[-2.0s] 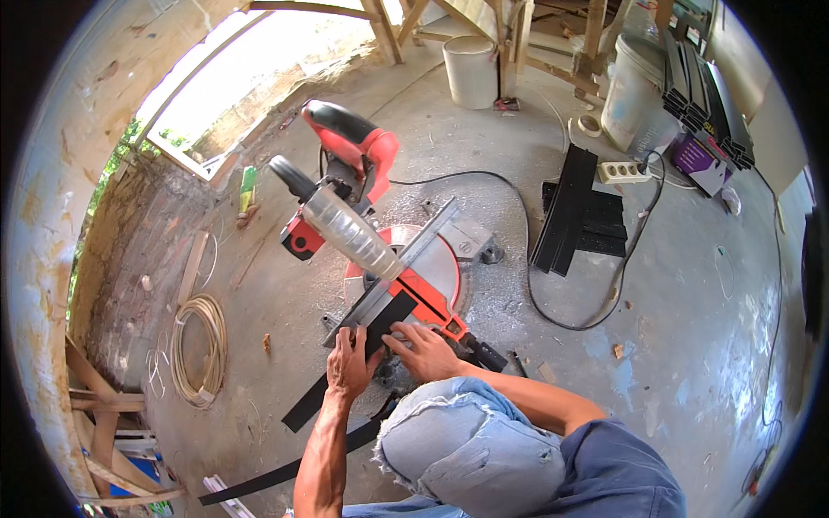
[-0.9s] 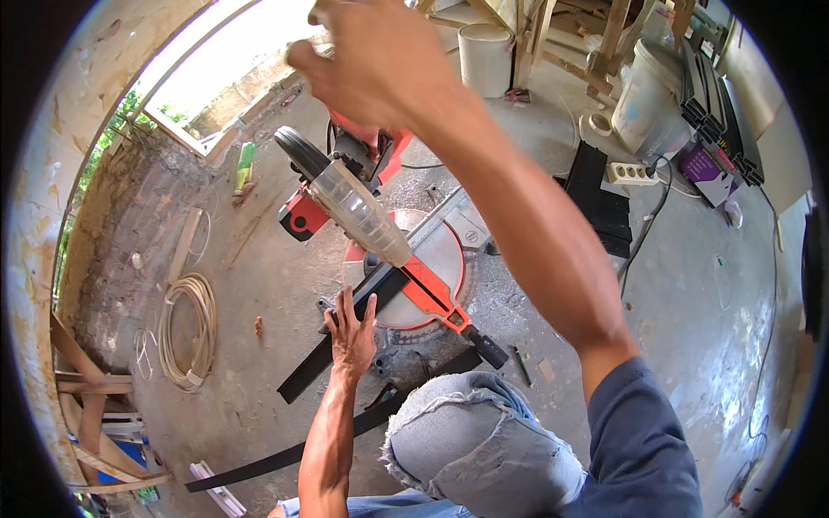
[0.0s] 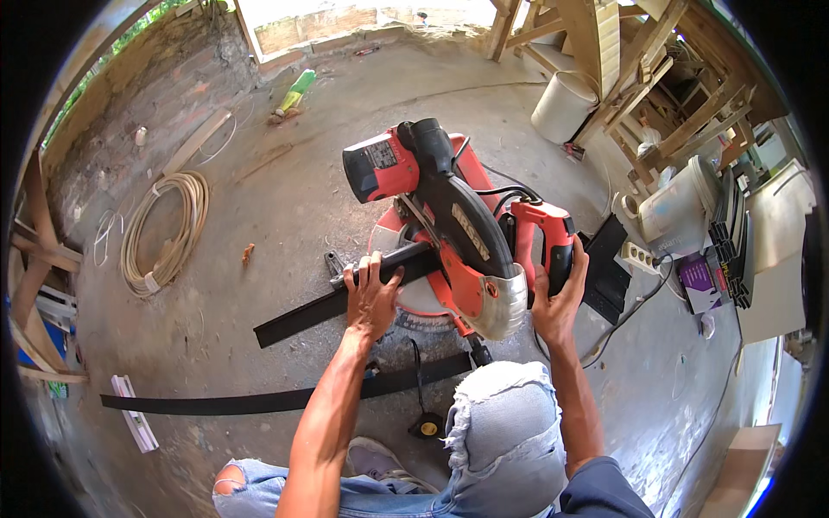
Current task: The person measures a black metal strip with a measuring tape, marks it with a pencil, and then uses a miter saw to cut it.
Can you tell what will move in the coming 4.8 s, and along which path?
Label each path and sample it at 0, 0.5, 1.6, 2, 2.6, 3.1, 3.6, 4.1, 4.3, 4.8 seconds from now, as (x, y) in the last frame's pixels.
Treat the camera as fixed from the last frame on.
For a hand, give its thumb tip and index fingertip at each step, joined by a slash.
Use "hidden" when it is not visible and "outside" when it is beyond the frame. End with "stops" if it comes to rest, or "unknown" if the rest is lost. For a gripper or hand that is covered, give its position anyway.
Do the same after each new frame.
red and black miter saw: (456, 223) (457, 221) (455, 214) (452, 203) (453, 201) stops
right hand: (544, 269)/(573, 236) (547, 257)/(557, 224) (580, 194)/(539, 226) (570, 166)/(542, 203) (567, 166)/(539, 202) (568, 166)/(537, 202) (564, 166)/(537, 200) (561, 164)/(536, 201) stops

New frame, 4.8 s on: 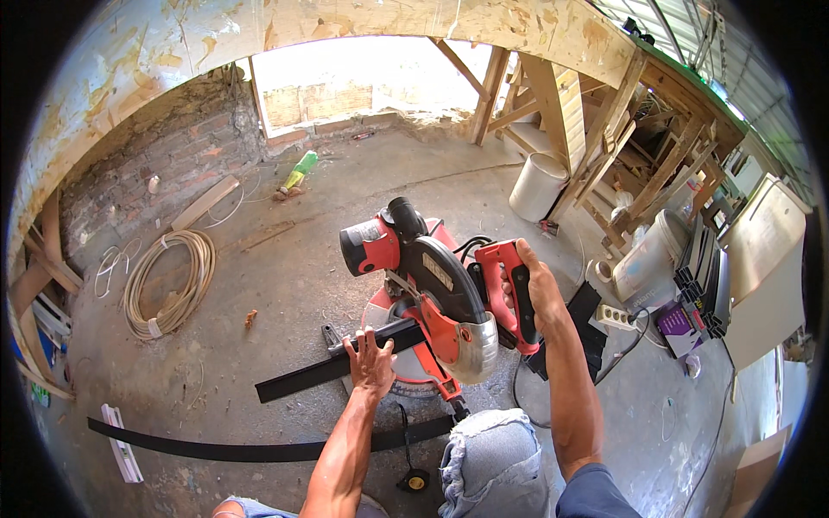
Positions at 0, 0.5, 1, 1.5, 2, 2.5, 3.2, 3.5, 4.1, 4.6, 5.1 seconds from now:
red and black miter saw: (433, 276) (432, 276) (432, 277) (432, 279) (431, 280) (432, 283) (432, 288) (433, 292) (434, 303) (434, 290) (436, 279)
right hand: (524, 238)/(504, 272) (524, 239)/(505, 272) (525, 242)/(505, 274) (526, 246)/(505, 279) (527, 249)/(505, 280) (528, 254)/(505, 286) (531, 271)/(504, 300) (531, 280)/(503, 306) (533, 309)/(502, 330) (528, 273)/(503, 300) (524, 244)/(501, 280)

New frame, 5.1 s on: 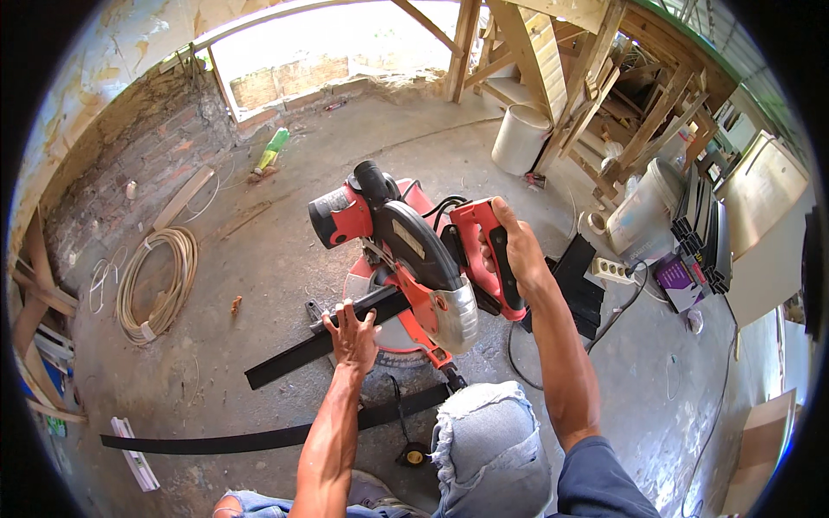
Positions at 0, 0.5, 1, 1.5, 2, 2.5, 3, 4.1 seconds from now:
red and black miter saw: (408, 242) (407, 242) (407, 242) (405, 242) (406, 245) (407, 247) (409, 264) (411, 212)
left hand: (377, 330)/(371, 311) (376, 330)/(370, 312) (375, 330)/(370, 312) (374, 329)/(369, 311) (374, 329)/(369, 311) (376, 330)/(370, 312) (375, 330)/(370, 312) (344, 344)/(334, 315)

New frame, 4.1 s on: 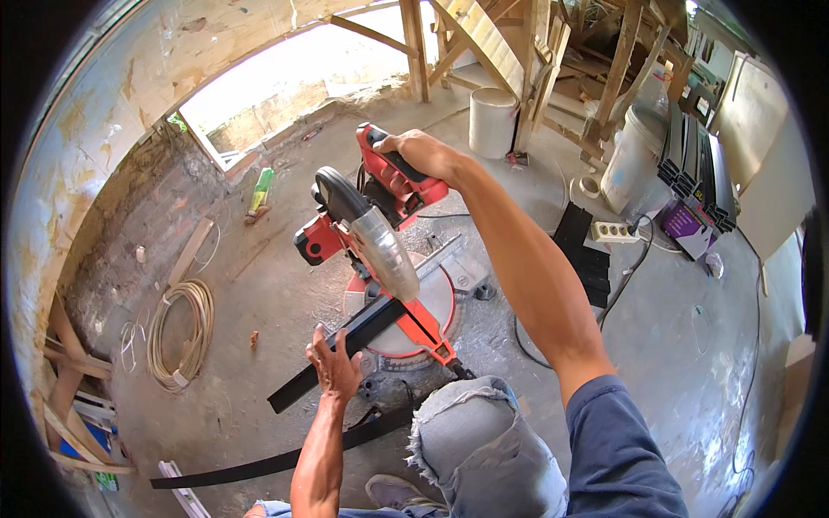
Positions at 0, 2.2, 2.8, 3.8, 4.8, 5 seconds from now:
short black metal strip: (337, 354) (190, 374) (201, 360) (179, 405) (185, 397) (212, 381)
black and yellow tape measure: hidden (448, 351) (375, 364) (331, 353) (351, 361) (390, 380)
left hand: (358, 357)/(342, 332) (180, 351)/(192, 354) (168, 354)/(198, 331) (115, 419)/(133, 395) (129, 384)/(165, 373) (190, 352)/(212, 364)
right hand: (379, 148)/(388, 170) (442, 361)/(429, 348) (372, 361)/(363, 354) (337, 369)/(323, 337) (349, 376)/(335, 350) (385, 391)/(377, 372)

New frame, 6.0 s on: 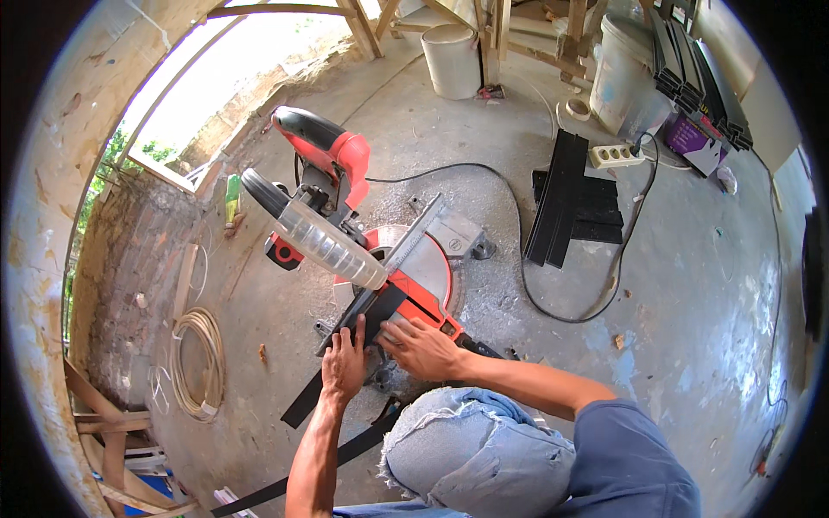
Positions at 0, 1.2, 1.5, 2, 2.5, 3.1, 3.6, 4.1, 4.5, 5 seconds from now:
red and black miter saw: (320, 220) (317, 220) (346, 250) (377, 245) (379, 248) (379, 248) (381, 253) (374, 248) stops
left hand: (367, 352)/(358, 316) (380, 327)/(367, 318) (390, 325)/(376, 314) stops
right hand: (400, 360)/(386, 341) (314, 141)/(306, 121) (428, 206)/(411, 150) (475, 241)/(475, 198) (474, 244)/(476, 202) (474, 244)/(476, 201) (464, 241)/(481, 205) (458, 230)/(472, 194) (458, 231)/(475, 197) (456, 211)/(457, 196)

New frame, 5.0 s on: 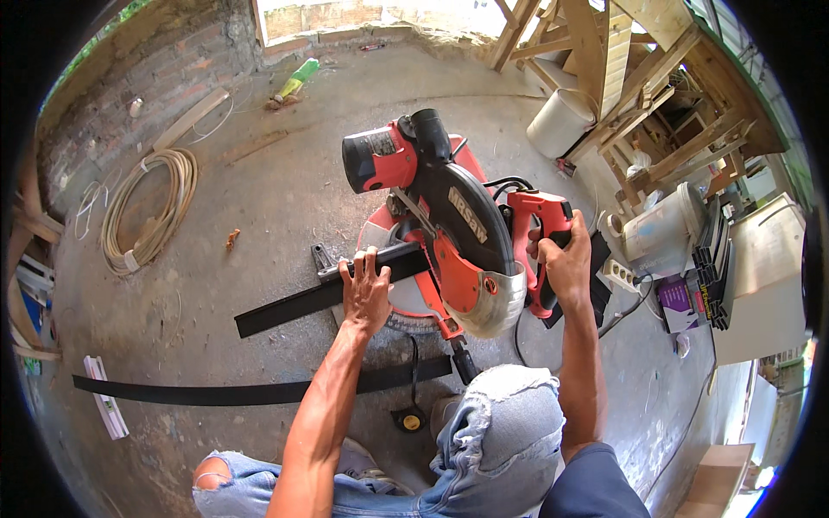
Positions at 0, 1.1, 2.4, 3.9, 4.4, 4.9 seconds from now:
right hand: (544, 239)/(553, 229) (573, 177)/(538, 206) (575, 188)/(534, 216) (576, 194)/(534, 224) (576, 199)/(534, 225) (578, 201)/(534, 230)

